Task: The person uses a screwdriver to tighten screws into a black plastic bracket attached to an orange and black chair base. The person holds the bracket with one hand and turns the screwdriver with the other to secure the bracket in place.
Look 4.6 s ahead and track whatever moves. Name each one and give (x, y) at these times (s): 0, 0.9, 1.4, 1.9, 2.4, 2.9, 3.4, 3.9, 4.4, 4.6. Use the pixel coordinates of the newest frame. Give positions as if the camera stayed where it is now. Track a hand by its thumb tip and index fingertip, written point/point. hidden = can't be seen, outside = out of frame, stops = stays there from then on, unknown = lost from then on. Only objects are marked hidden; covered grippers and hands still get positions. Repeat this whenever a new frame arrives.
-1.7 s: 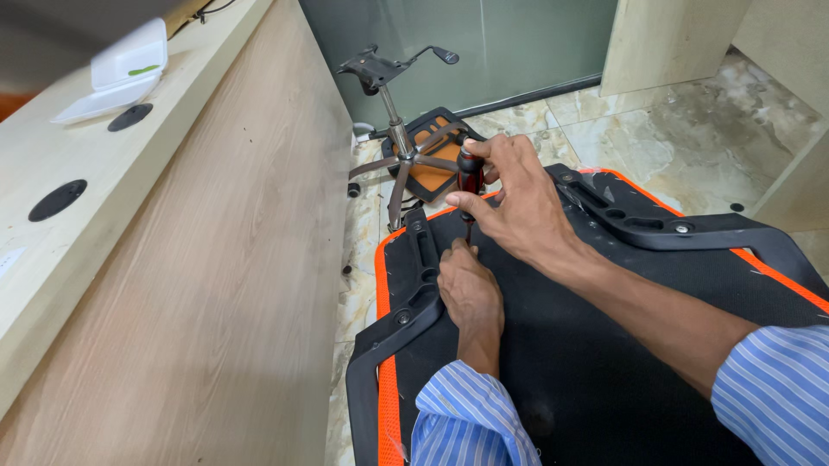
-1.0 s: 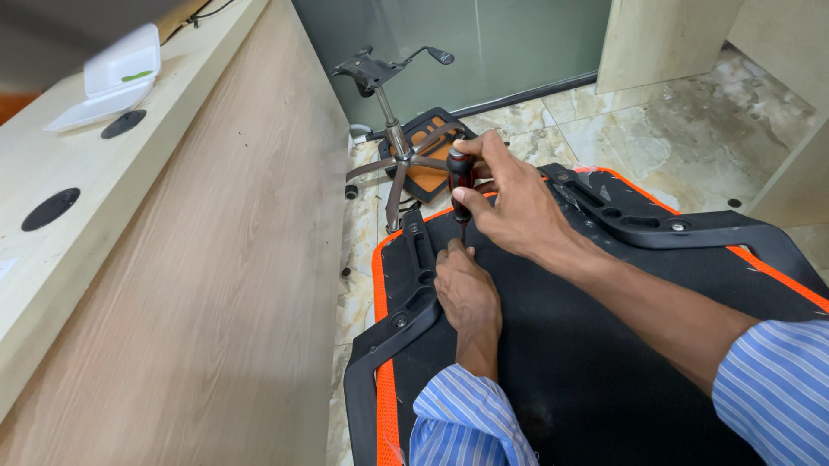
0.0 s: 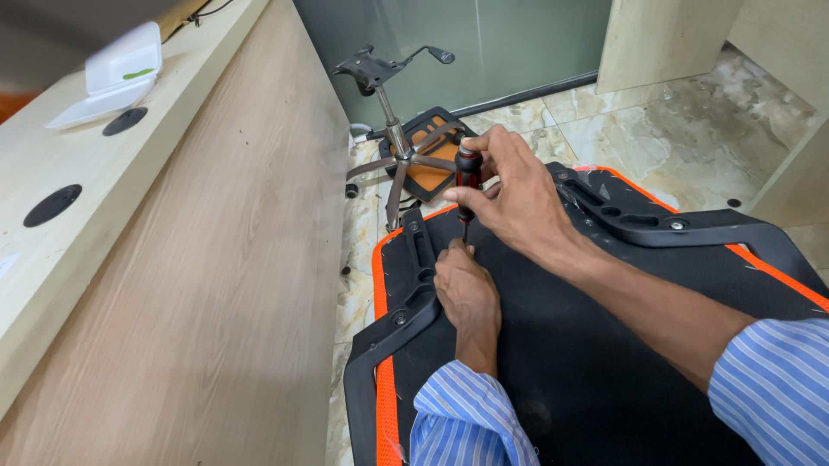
right hand: (453, 191)/(473, 149) (458, 184)/(467, 146) (455, 179)/(467, 150) (447, 192)/(478, 152) (449, 187)/(461, 152) (455, 182)/(473, 144) (444, 204)/(459, 167) (452, 191)/(470, 157) stops

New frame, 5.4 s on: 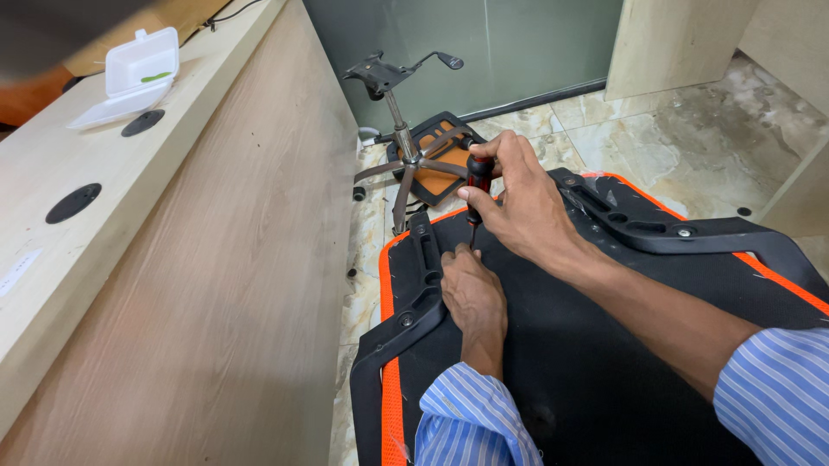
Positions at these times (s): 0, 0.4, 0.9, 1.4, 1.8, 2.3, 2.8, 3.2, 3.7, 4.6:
right hand: (463, 191)/(481, 152) (464, 191)/(484, 151) (471, 190)/(478, 148) (460, 189)/(475, 151) (459, 185)/(480, 145) (463, 180)/(479, 139) (465, 180)/(480, 137) (467, 180)/(483, 139) (462, 183)/(485, 140) (467, 173)/(494, 139)

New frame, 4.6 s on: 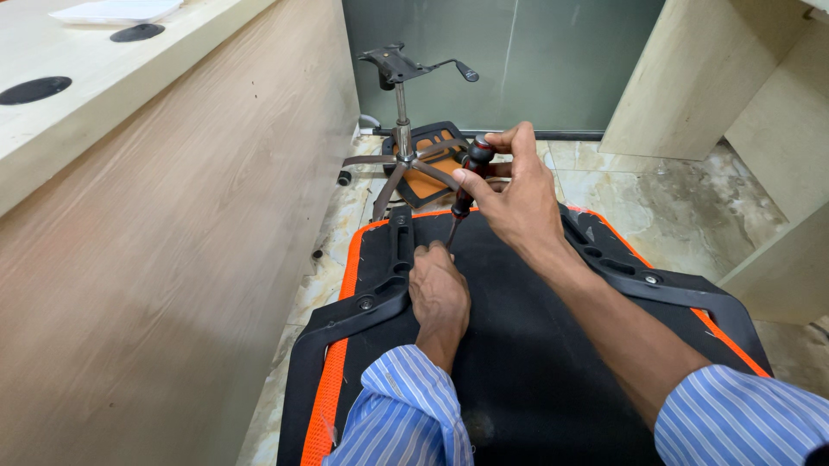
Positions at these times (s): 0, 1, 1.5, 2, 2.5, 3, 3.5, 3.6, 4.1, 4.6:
right hand: (459, 174)/(491, 148) (452, 177)/(495, 150) (463, 174)/(491, 152) (462, 171)/(498, 154) (468, 172)/(497, 155) (471, 172)/(504, 153) (471, 174)/(502, 155) (472, 173)/(499, 155) (439, 192)/(476, 156) (456, 182)/(485, 151)

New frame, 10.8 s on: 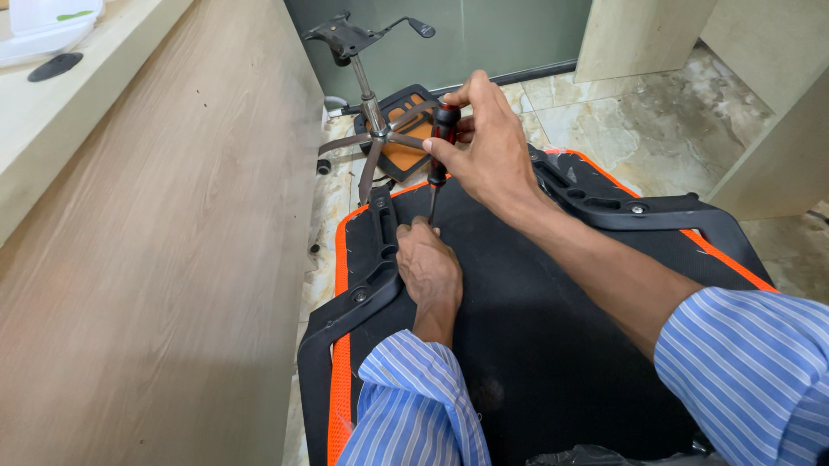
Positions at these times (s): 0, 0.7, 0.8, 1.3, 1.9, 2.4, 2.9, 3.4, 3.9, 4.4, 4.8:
right hand: (427, 143)/(456, 106) (440, 134)/(465, 98) (429, 136)/(463, 98) (428, 147)/(450, 98) (427, 144)/(440, 90) (420, 135)/(438, 99) (420, 141)/(451, 105) (426, 128)/(436, 95) (409, 143)/(453, 89) (421, 134)/(444, 87) (413, 138)/(447, 93)

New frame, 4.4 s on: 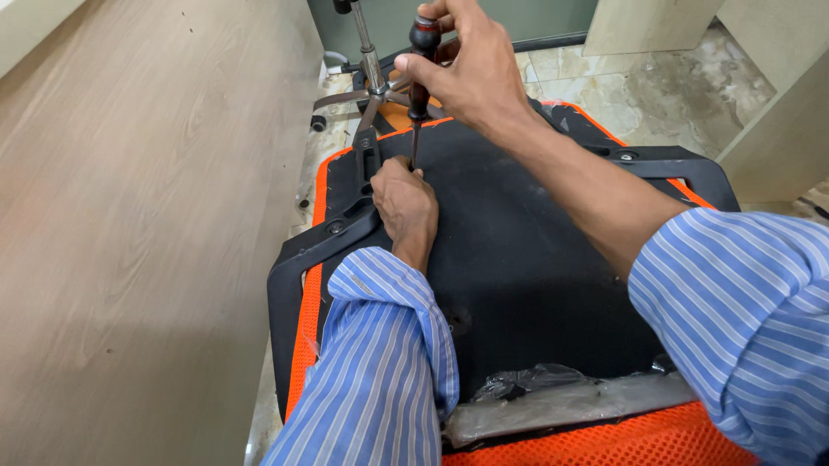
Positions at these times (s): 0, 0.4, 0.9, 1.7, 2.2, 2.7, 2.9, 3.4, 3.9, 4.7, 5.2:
red and black screwdriver: (420, 84) (419, 86) (431, 82) (419, 78) (418, 78) (420, 77) (423, 71) (424, 77) (425, 76) (436, 87) (431, 97)
left hand: (419, 172)/(413, 175) (421, 169)/(412, 169) (421, 169)/(412, 159) (421, 171)/(412, 160) (423, 166)/(412, 162) (418, 166)/(412, 166) (416, 164)/(410, 167) (409, 164)/(411, 161) (405, 159)/(407, 159) (395, 144)/(395, 146) (393, 141)/(387, 145)
right hand: (405, 63)/(431, 16) (396, 66)/(432, 19) (415, 56)/(449, 15) (402, 80)/(430, 14) (390, 81)/(436, 14) (422, 61)/outside (395, 65)/(425, 1) (393, 79)/(433, 11) (409, 87)/(443, 11) (425, 97)/(466, 31) (418, 104)/(457, 48)

